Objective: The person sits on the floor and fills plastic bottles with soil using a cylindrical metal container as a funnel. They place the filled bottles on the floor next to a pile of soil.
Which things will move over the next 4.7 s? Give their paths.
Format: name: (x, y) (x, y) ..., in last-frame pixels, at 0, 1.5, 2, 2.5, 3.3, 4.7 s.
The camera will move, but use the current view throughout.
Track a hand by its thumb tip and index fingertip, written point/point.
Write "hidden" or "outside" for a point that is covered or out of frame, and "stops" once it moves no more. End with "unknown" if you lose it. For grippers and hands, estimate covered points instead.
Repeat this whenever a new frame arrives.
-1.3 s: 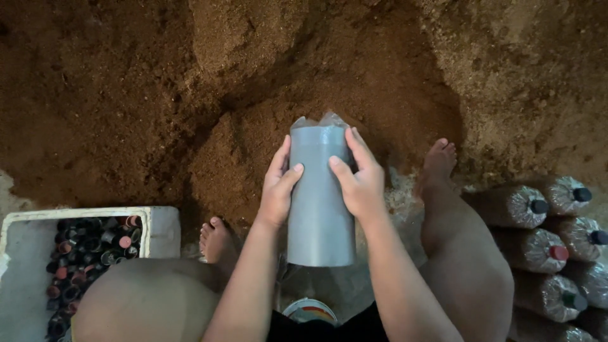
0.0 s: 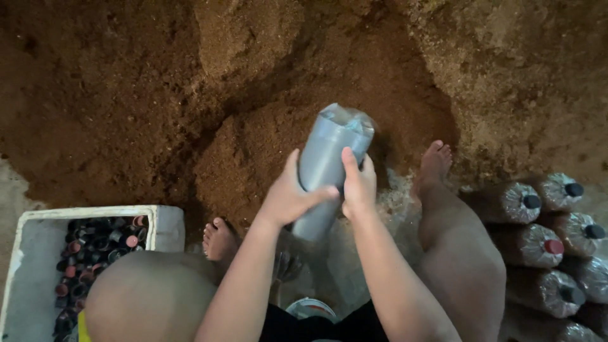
grey cylindrical tube: (330, 173) (311, 215) (305, 189) (294, 158) (304, 129) (281, 208)
clear plastic bag: (346, 120) (324, 272) (315, 248) (301, 221) hidden (306, 262)
left hand: (336, 188)/(296, 149) (332, 250)/(318, 249) (321, 218)/(295, 212) (314, 190)/(287, 175) (310, 190)/(285, 147) (297, 240)/(292, 261)
right hand: (343, 143)/(356, 147) (312, 242)/(330, 234) (306, 214)/(323, 205) (291, 190)/(313, 168) (291, 187)/(322, 134) (276, 238)/(297, 222)

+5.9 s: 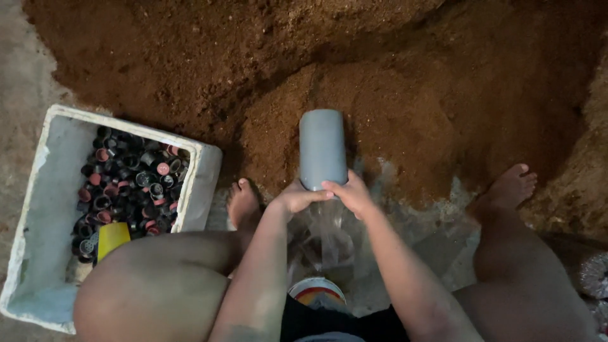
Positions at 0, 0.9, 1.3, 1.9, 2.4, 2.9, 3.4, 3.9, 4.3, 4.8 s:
grey cylindrical tube: (322, 149) (421, 142) (483, 166) (401, 148) (348, 203) (329, 189) (336, 154) (366, 133) (427, 152) (474, 178)
clear plastic bag: (330, 231) hidden hidden (384, 253) (354, 257) (337, 252) (336, 225) (357, 224) hidden hidden
left hand: (340, 196)/(313, 182) (415, 224)/(376, 139) (454, 266)/(409, 157) (414, 232)/(360, 160) (361, 226)/(344, 246) (344, 226)/(322, 232) (345, 185)/(320, 190) (378, 188)/(352, 158) (414, 236)/(384, 142) (450, 274)/(419, 162)
right hand: (317, 183)/(334, 174) (457, 169)/(428, 143) (503, 194)/(482, 159) (420, 227)/(414, 165) (353, 229)/(351, 232) (337, 224)/(355, 211) (338, 186)/(355, 187) (358, 179)/(379, 150) (468, 174)/(436, 146) (509, 193)/(477, 154)

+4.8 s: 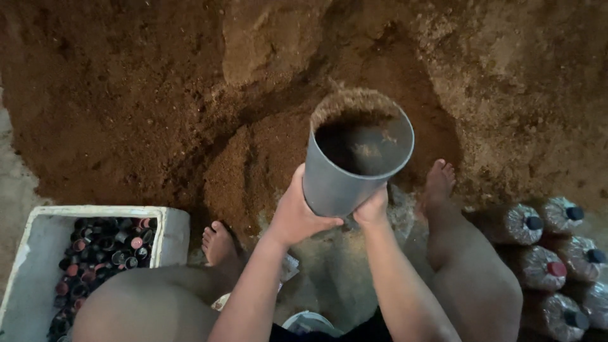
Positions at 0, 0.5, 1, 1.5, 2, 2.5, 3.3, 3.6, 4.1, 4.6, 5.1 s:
grey cylindrical tube: (353, 157) (350, 163) (319, 201) (320, 199) (315, 176) (312, 157) (338, 145) (353, 150) (317, 170) (304, 209) (299, 186)
clear plastic bag: hidden hidden (323, 250) (326, 255) (322, 233) (318, 221) hidden hidden (326, 237) (320, 258) (317, 242)
left hand: (349, 223)/(311, 156) (352, 228)/(310, 165) (325, 218)/(317, 230) (328, 218)/(326, 235) (323, 193)/(308, 206) (321, 176)/(306, 180) (348, 201)/(307, 149) (352, 216)/(315, 153) (336, 220)/(305, 193) (312, 231)/(313, 250) (308, 200)/(302, 219)
right hand: (383, 161)/(362, 145) (386, 160)/(362, 146) (314, 220)/(327, 226) (319, 220)/(341, 226) (309, 197)/(330, 196) (312, 182)/(329, 171) (375, 158)/(352, 157) (384, 166)/(362, 156) (333, 180)/(340, 172) (307, 229)/(327, 225) (301, 206)/(316, 204)

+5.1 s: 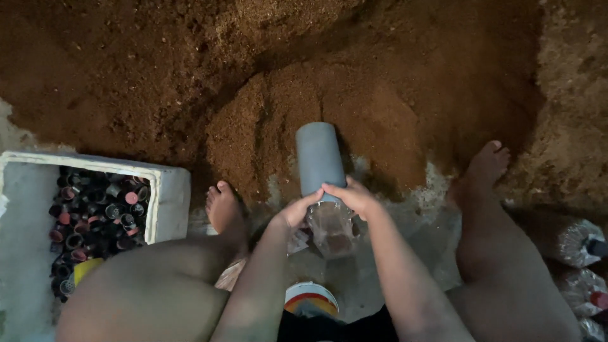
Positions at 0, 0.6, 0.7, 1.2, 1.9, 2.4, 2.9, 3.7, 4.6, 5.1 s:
grey cylindrical tube: (320, 160) (317, 135) (317, 133) (356, 138) (368, 169) (370, 160) (341, 177) (344, 142) (369, 108) (407, 146)
clear plastic bag: (333, 229) (329, 218) (329, 218) hidden hidden hidden (342, 242) (340, 218) hidden hidden
left hand: (331, 187)/(318, 197) (326, 169)/(310, 171) (332, 168)/(312, 164) (365, 210)/(323, 150) (364, 235)/(330, 170) (366, 233)/(326, 168) (361, 203)/(332, 212) (355, 164)/(328, 177) (383, 166)/(339, 119) (396, 234)/(356, 139)
right hand: (321, 186)/(337, 179) (314, 170)/(335, 147) (317, 170)/(336, 144) (396, 150)/(370, 139) (422, 168)/(391, 154) (420, 168)/(393, 166) (342, 200)/(353, 202) (333, 164)/(350, 174) (401, 127)/(385, 112) (427, 164)/(399, 152)

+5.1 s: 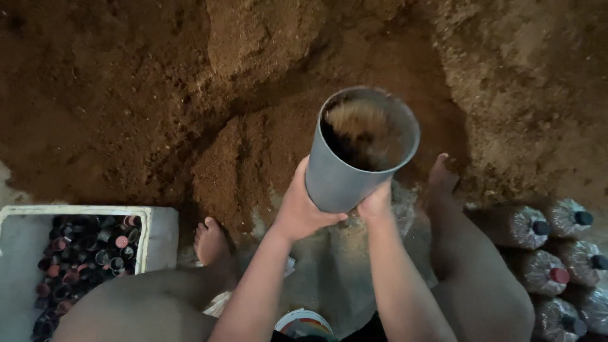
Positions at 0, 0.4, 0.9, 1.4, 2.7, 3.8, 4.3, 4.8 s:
grey cylindrical tube: (357, 152) (342, 174) (312, 173) (273, 196) (248, 159) (327, 169) (327, 170) (329, 165)
clear plastic bag: hidden hidden hidden (312, 255) (280, 227) hidden hidden hidden
left hand: (353, 216)/(314, 150) (343, 235)/(308, 176) (335, 232)/(291, 190) (299, 227)/(290, 236) (264, 179)/(244, 184) (336, 233)/(295, 173) (331, 229)/(293, 174) (335, 223)/(302, 174)
right hand: (378, 167)/(358, 164) (378, 166)/(359, 161) (340, 186)/(335, 171) (291, 215)/(304, 209) (260, 186)/(274, 172) (367, 168)/(344, 162) (360, 169)/(345, 159) (333, 224)/(371, 145)

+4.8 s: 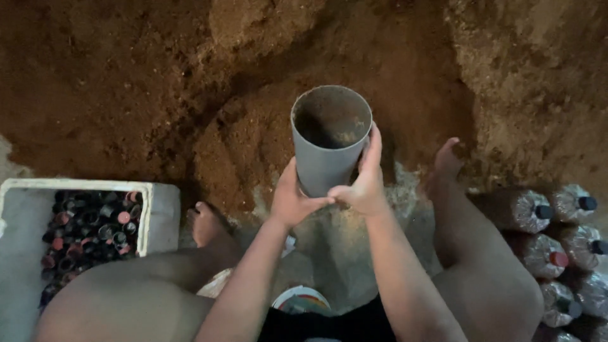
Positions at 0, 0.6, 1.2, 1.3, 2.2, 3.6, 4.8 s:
grey cylindrical tube: (330, 143) (343, 145) (350, 147) (348, 145) (319, 132) (282, 136) (338, 146)
left hand: (335, 202)/(303, 153) (341, 205)/(296, 156) (345, 201)/(302, 149) (343, 198)/(299, 148) (325, 185)/(289, 155) (295, 154)/(284, 166) (338, 212)/(302, 152)
right hand: (332, 201)/(373, 123) (322, 170)/(386, 128) (329, 172)/(389, 135) (331, 172)/(386, 132) (314, 194)/(337, 153) (288, 167)/(302, 165) (365, 158)/(352, 150)

